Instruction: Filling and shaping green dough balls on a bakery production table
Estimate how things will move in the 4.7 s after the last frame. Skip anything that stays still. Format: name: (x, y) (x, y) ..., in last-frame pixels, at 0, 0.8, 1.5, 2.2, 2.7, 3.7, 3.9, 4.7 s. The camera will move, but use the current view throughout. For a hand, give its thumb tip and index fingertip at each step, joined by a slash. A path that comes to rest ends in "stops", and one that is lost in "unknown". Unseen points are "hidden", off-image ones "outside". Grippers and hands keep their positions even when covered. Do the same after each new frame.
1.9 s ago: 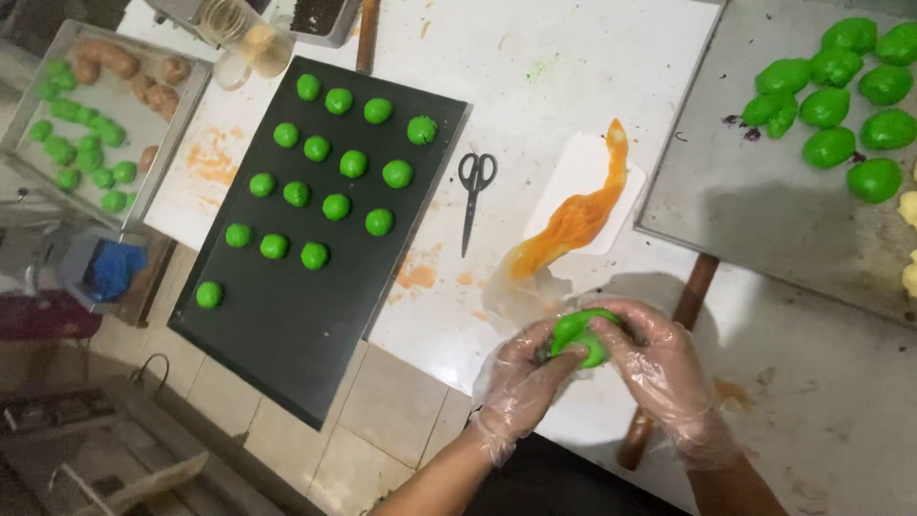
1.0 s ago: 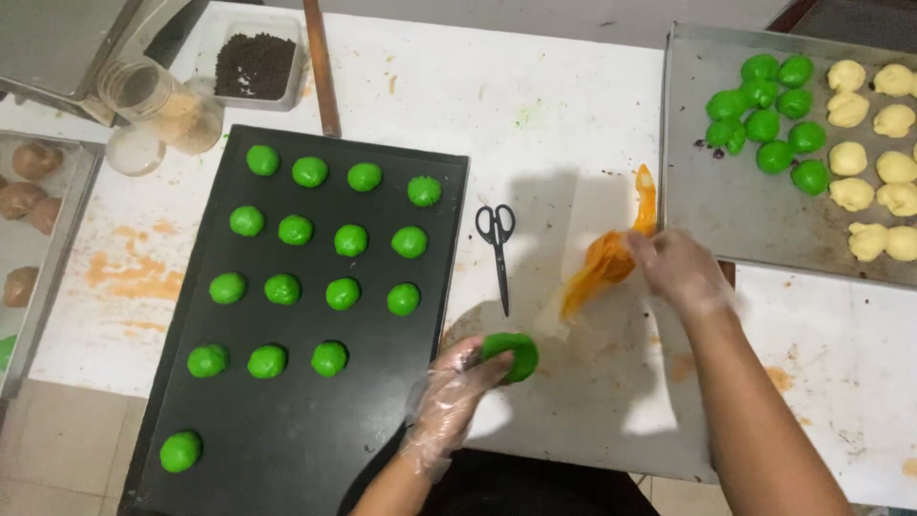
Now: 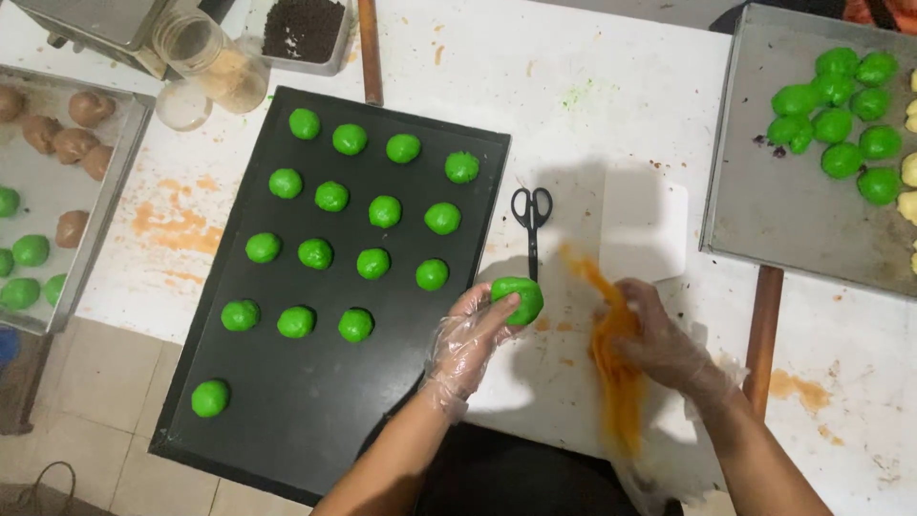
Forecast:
green dough ball: (516, 301) (518, 295) (556, 302) (565, 302) (572, 306) (576, 307) (575, 308) (566, 308)
piping bag of orange filling: (618, 348) (634, 357) (642, 370) (648, 376) (647, 379) (649, 375) (645, 377) (636, 375)
left hand: (521, 296)/(510, 287) (521, 289)/(513, 282) (542, 293)/(552, 288) (540, 288)/(562, 290) (548, 290)/(559, 296) (553, 297)/(564, 297) (547, 295)/(560, 294) (535, 294)/(559, 298)
right hand: (598, 341)/(612, 288) (644, 308)/(636, 338) (638, 322)/(625, 320) (621, 326)/(619, 331) (599, 315)/(602, 323) (608, 315)/(608, 310) (601, 315)/(604, 313) (601, 317)/(593, 310)

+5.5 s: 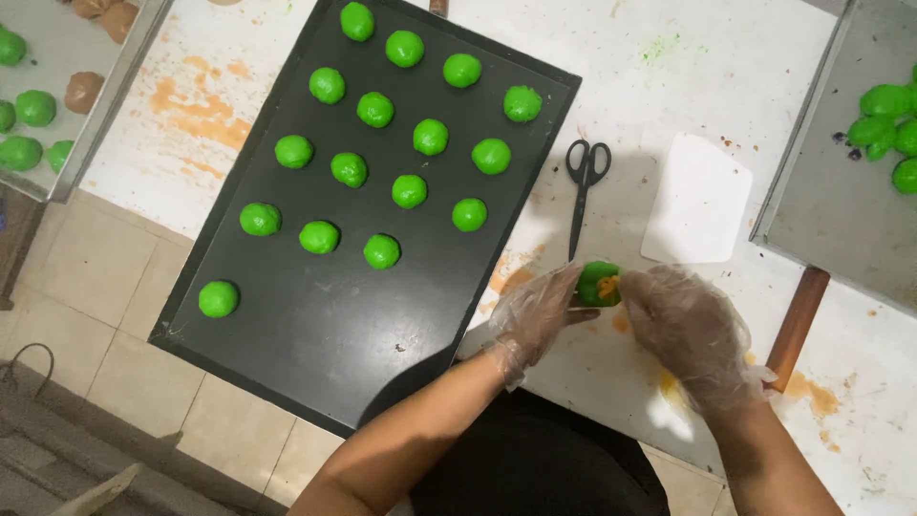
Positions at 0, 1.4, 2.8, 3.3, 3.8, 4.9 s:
green dough ball: (598, 284) (620, 352) (673, 344) (669, 352) (649, 349) (622, 348)
piping bag of orange filling: (671, 358) (661, 292) stops
left hand: (583, 278)/(594, 270) (640, 330)/(628, 334) (645, 319)/(660, 313) (635, 334)/(654, 357) (650, 362)/(662, 322) (612, 348)/(619, 328)
right hand: (636, 289)/(631, 289) (647, 338)/(634, 318) (702, 355)/(700, 333) (651, 384)/(690, 321) (667, 363)/(659, 322) (660, 379)/(649, 330)

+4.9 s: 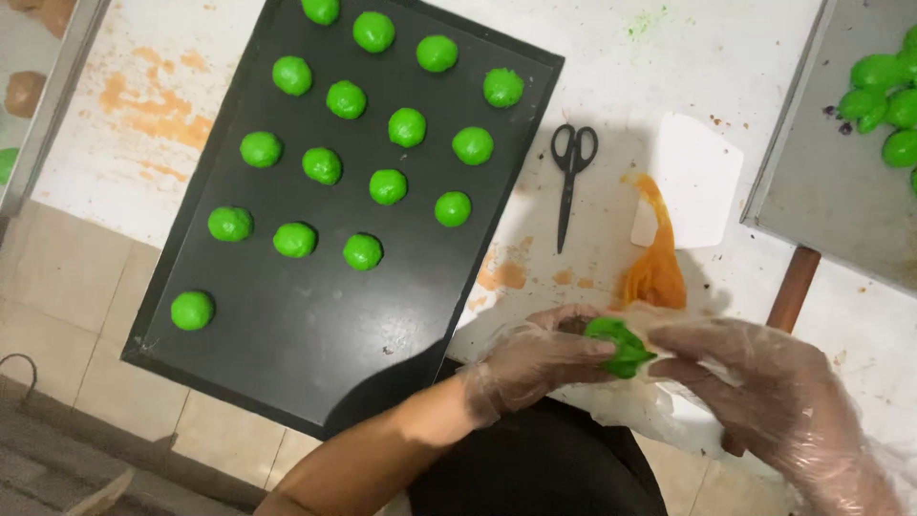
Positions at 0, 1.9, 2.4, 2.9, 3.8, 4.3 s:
green dough ball: (618, 347) (611, 356) (603, 355) (610, 337) (610, 317) (600, 322)
left hand: (607, 349)/(614, 326) (602, 371)/(612, 343) (599, 372)/(617, 352) (600, 344)/(611, 314) (611, 314)/(616, 305) (586, 323)/(599, 308)
right hand: (658, 377)/(644, 328) (649, 359)/(617, 342) (656, 359)/(613, 334) (639, 344)/(625, 321) (614, 361)/(621, 301) (645, 356)/(632, 291)

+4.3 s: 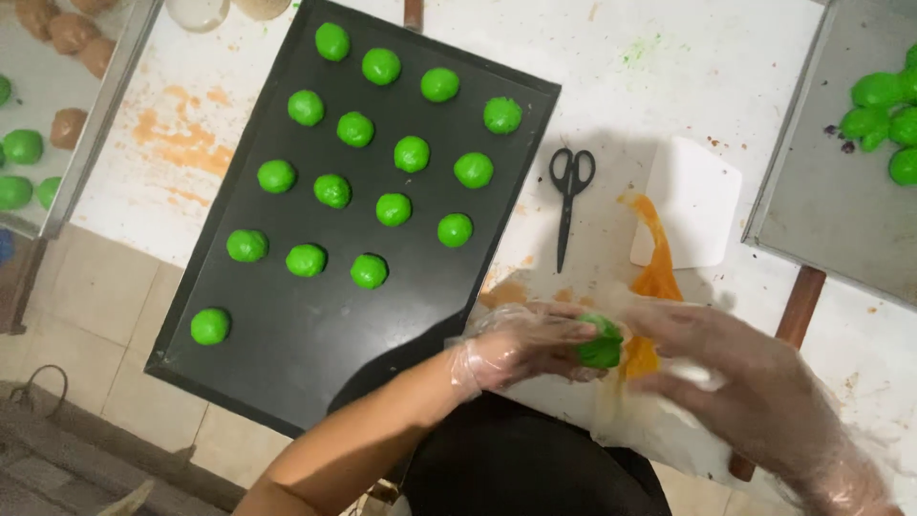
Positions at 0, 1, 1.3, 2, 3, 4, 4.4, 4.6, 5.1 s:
green dough ball: (599, 341) (592, 341) (585, 344) (577, 337) (569, 336) (576, 330) (573, 331) (586, 354) (584, 347)
left hand: (584, 342)/(600, 327) (582, 338)/(600, 326) (586, 354)/(588, 345) (560, 339)/(584, 323) (557, 340)/(583, 311) (570, 320)/(593, 311) (575, 342)/(597, 321) (573, 350)/(595, 339) (576, 327)/(597, 325)
right hand: (641, 376)/(626, 312) (611, 382)/(600, 309) (631, 348)/(596, 330) (603, 367)/(581, 313) (620, 351)/(589, 325) (581, 371)/(575, 311) (607, 348)/(592, 327) (605, 383)/(574, 322) (602, 370)/(585, 315)

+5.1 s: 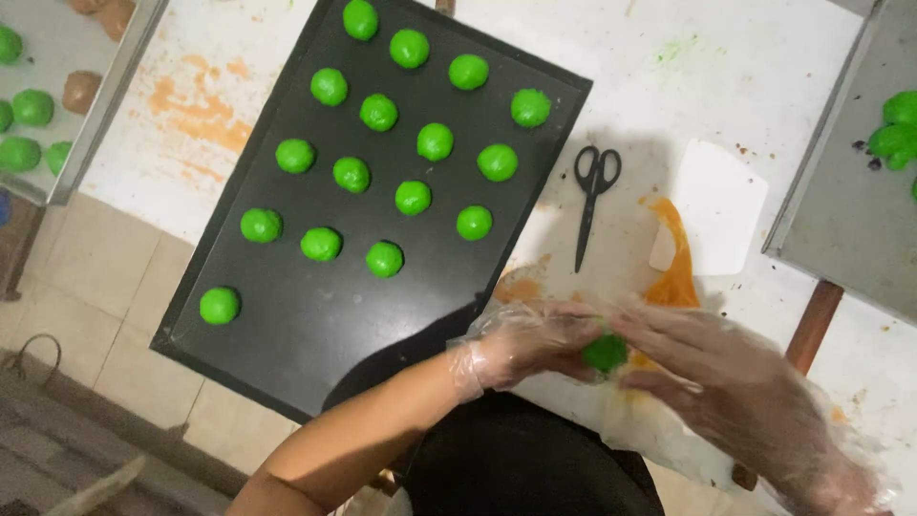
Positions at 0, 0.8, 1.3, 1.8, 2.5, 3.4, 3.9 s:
green dough ball: (605, 353) (596, 358) (592, 351) (597, 352) (622, 396) (439, 300) (451, 277)
left hand: (598, 332)/(616, 331) (588, 341)/(602, 332) (576, 344)/(598, 335) (583, 329)/(604, 319) (592, 468)/(540, 365) (168, 408)/(207, 357) (148, 375)/(207, 336)
right hand: (624, 377)/(611, 321) (617, 381)/(605, 323) (632, 374)/(612, 333) (656, 367)/(618, 348) (635, 399)/(600, 360) (445, 308)/(434, 272) (486, 289)/(496, 264)

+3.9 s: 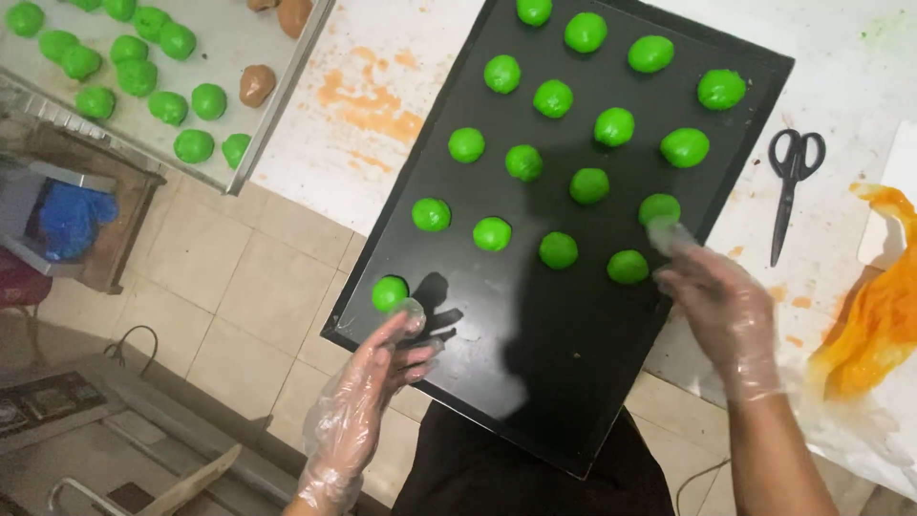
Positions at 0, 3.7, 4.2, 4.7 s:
right hand: (662, 280)/(672, 254) outside outside outside

